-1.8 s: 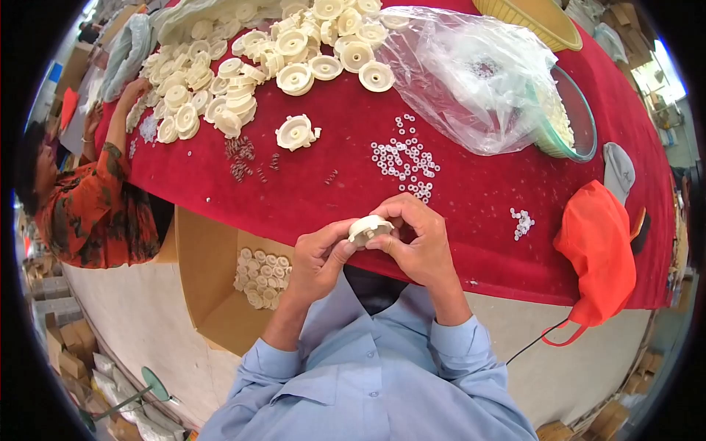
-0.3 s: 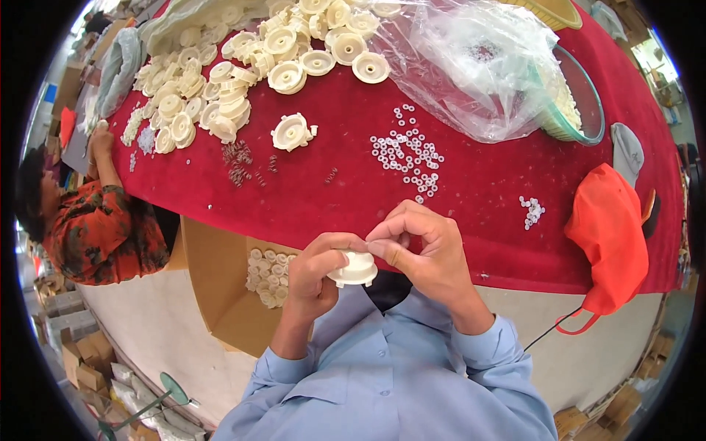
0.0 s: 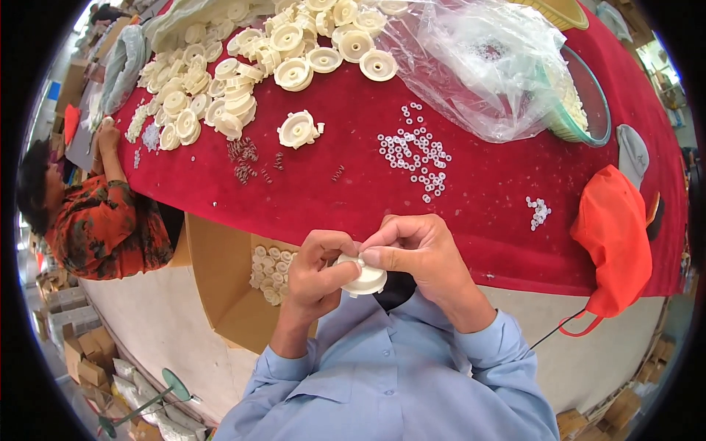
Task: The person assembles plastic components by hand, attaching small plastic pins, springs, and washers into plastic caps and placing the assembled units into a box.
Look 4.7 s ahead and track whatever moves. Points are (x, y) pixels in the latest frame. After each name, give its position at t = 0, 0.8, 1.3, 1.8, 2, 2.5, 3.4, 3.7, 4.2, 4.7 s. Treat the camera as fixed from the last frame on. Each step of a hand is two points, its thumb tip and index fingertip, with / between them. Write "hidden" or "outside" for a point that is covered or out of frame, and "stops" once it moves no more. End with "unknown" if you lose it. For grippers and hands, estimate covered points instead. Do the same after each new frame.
cream plastic cap: (363, 276) (346, 275) (350, 276) (344, 279) (344, 284) (283, 271) hidden hidden hidden hidden
small metal spring: (338, 173) (338, 173) (338, 173) (338, 173) (338, 173) (338, 173) (327, 179) (319, 176) (327, 177) (337, 185)
small cream plastic pin: hidden hidden hidden hidden hidden hidden hidden (316, 134) (328, 143) (328, 143)
left hand: (351, 266)/(358, 267) (343, 256)/(336, 249) (337, 262)/(339, 254) (343, 265)/(332, 263) (352, 273)/(332, 274) (281, 278)/(273, 261) (326, 185)/(321, 179) (315, 180)/(311, 178) (322, 182)/(317, 178) (332, 191)/(328, 180)
right hand: (367, 250)/(364, 249) (359, 256)/(350, 256) (362, 256)/(351, 255) (359, 269)/(354, 264) (359, 262)/(360, 260) (359, 199)/(355, 186) (334, 139)/(336, 117) (316, 140)/(318, 122) (359, 164)/(362, 154) (359, 186)/(361, 176)

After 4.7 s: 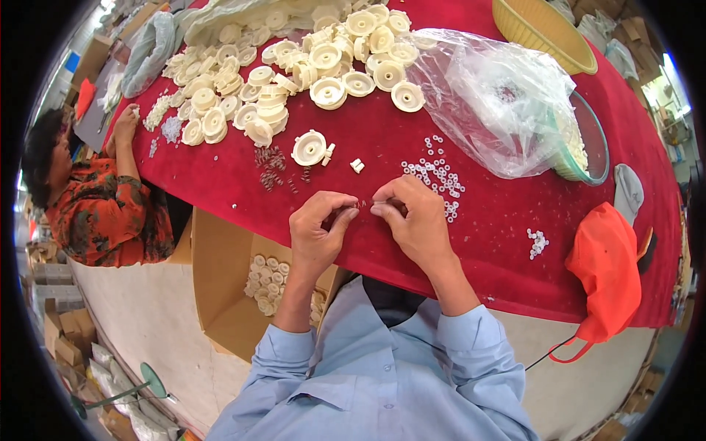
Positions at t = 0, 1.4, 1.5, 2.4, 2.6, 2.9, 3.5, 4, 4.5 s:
cream plastic cap: (310, 148) (310, 148) (310, 148) (310, 148) (310, 148) (310, 148) (310, 141) (303, 134) (301, 143)
small metal spring: (361, 204) (355, 218) (355, 218) (358, 217) (359, 220) hidden hidden hidden hidden
small cream plastic pin: (374, 205) (360, 218) (359, 218) (362, 218) (363, 220) (360, 225) (366, 216) stops
left hand: (352, 209)/(351, 198) (349, 214)/(352, 206) (349, 215)/(353, 207) (354, 221)/(356, 208) (354, 218)/(355, 216) (356, 218)/(353, 222) (307, 158)/(299, 129) (305, 152)/(293, 134) (295, 146)/(299, 124)
right hand: (379, 207)/(382, 198) (366, 222)/(366, 210) (366, 221)/(366, 210) (367, 223)/(370, 210) (370, 223)/(369, 213) (366, 229)/(366, 220) (369, 222)/(373, 217) stops

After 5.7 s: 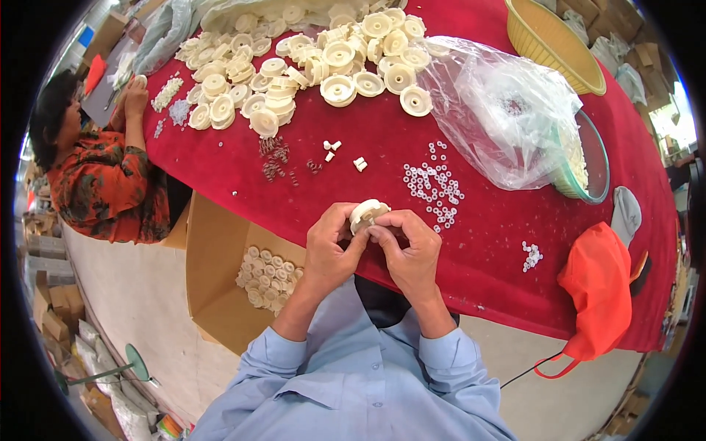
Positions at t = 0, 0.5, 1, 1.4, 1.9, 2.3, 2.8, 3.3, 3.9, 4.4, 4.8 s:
cream plastic cap: (370, 216) (370, 230) (355, 228) (353, 214) (346, 208) (374, 211) (370, 213) (372, 220) (372, 231) (377, 229) (367, 235)
left hand: (366, 228)/(364, 209) (367, 239)/(368, 221) (346, 232)/(348, 217) (349, 221)/(349, 207) (340, 216)/(341, 202) (362, 221)/(370, 202) (363, 226)/(367, 204) (362, 231)/(366, 210) (365, 238)/(370, 222) (367, 240)/(373, 221) (367, 241)/(364, 218)
right hand: (374, 227)/(380, 222) (371, 237)/(381, 215) (358, 240)/(369, 217) (359, 226)/(378, 200) (355, 225)/(365, 218) (388, 227)/(393, 220) (379, 228)/(381, 218) (381, 227)/(391, 208) (378, 236)/(384, 219) stops

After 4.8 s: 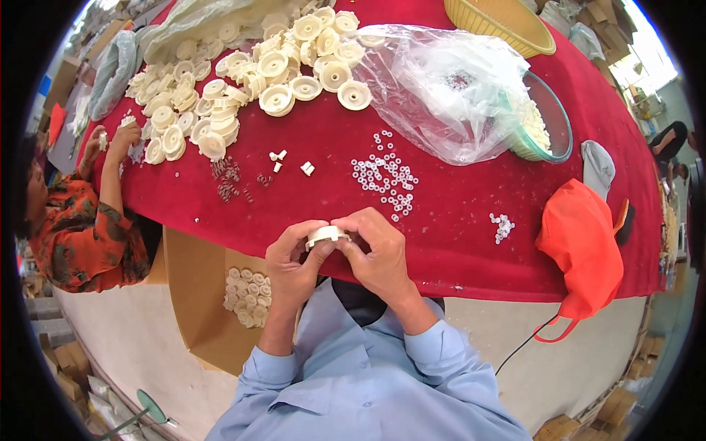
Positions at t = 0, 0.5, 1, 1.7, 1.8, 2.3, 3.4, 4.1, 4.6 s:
cream plastic cap: (327, 237) (320, 239) (320, 251) (334, 309) (334, 308) (332, 307) (314, 302) (307, 307) (270, 290)
small translucent washer: (395, 217) (395, 217) (394, 226) (337, 290) (337, 288) (336, 292) hidden hidden hidden
left hand: (329, 243)/(322, 221) (323, 240)/(318, 222) (321, 246)/(313, 235) (324, 293)/(331, 293) (323, 293)/(333, 294) (325, 294)/(330, 289) (320, 293)/(308, 279) (312, 305)/(292, 293) (271, 292)/(262, 279)
right hand: (340, 238)/(340, 221) (406, 215)/(404, 211) (398, 226)/(405, 225) (347, 287)/(346, 282) (345, 288)/(347, 285) (348, 291)/(342, 285) (332, 324)/(332, 284) (328, 316)/(331, 285) (311, 258)/(308, 238)

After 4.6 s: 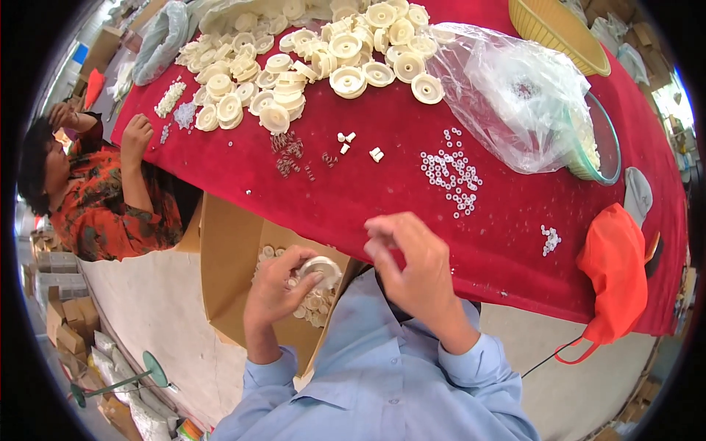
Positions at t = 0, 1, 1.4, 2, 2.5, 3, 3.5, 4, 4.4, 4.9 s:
small cream plastic pin: (378, 157) (376, 176) (366, 190) hidden hidden hidden hidden hidden hidden hidden
small metal spring: hidden (327, 166) (358, 188) (359, 197) (360, 195) (357, 191) (354, 175) (351, 190) hidden hidden
yellow plastic basket: (559, 34) (559, 34) (559, 34) (559, 34) (559, 34) (559, 34) (559, 34) (559, 34) (552, 31) outside
left hand: (319, 275)/(313, 260) (322, 167)/(319, 163) (350, 190)/(346, 187) (349, 191)/(349, 196) (352, 188)/(352, 197) (346, 186)/(344, 192) (345, 179)/(343, 175) (349, 200)/(341, 194) (364, 210)/(358, 208) (358, 205)/(352, 206)
right hand: (373, 244)/(375, 224) (381, 176)/(381, 167) (365, 193)/(365, 185) (367, 202)/(372, 194) (368, 200)/(370, 194) (370, 196)/(373, 191) (431, 180)/(429, 170) (617, 121)/(608, 112) (591, 68)/(592, 83) (592, 14)/(594, 20)

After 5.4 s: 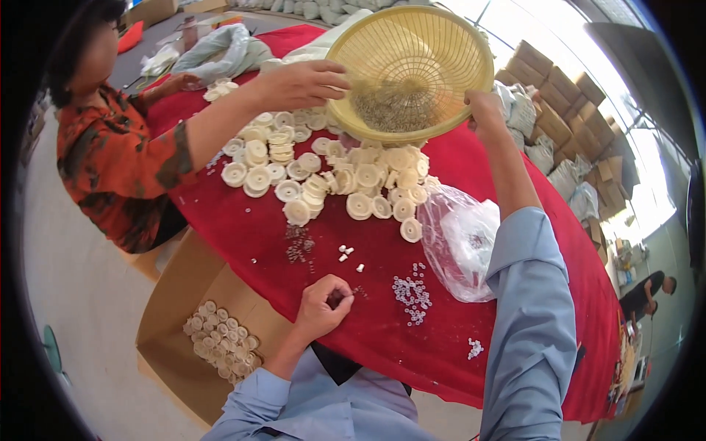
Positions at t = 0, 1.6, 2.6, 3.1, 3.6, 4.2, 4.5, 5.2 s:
yellow plastic basket: (409, 75) (349, 104) (356, 101) (456, 113) (492, 141) (473, 162) stops
left hand: (349, 296)/(344, 293) (350, 295)/(344, 294) (347, 292)/(345, 288) (342, 294)/(342, 291) (335, 290)/(343, 287) (333, 295)/(337, 290) (340, 291)/(342, 285) (345, 290)/(347, 286)
right hand: (464, 94)/(464, 100) (406, 120)/(409, 124) (414, 118)/(415, 121) (502, 149)/(504, 152) (524, 175)/(526, 176) (515, 192)/(517, 203) (511, 196)/(503, 187) (366, 291)/(365, 286)

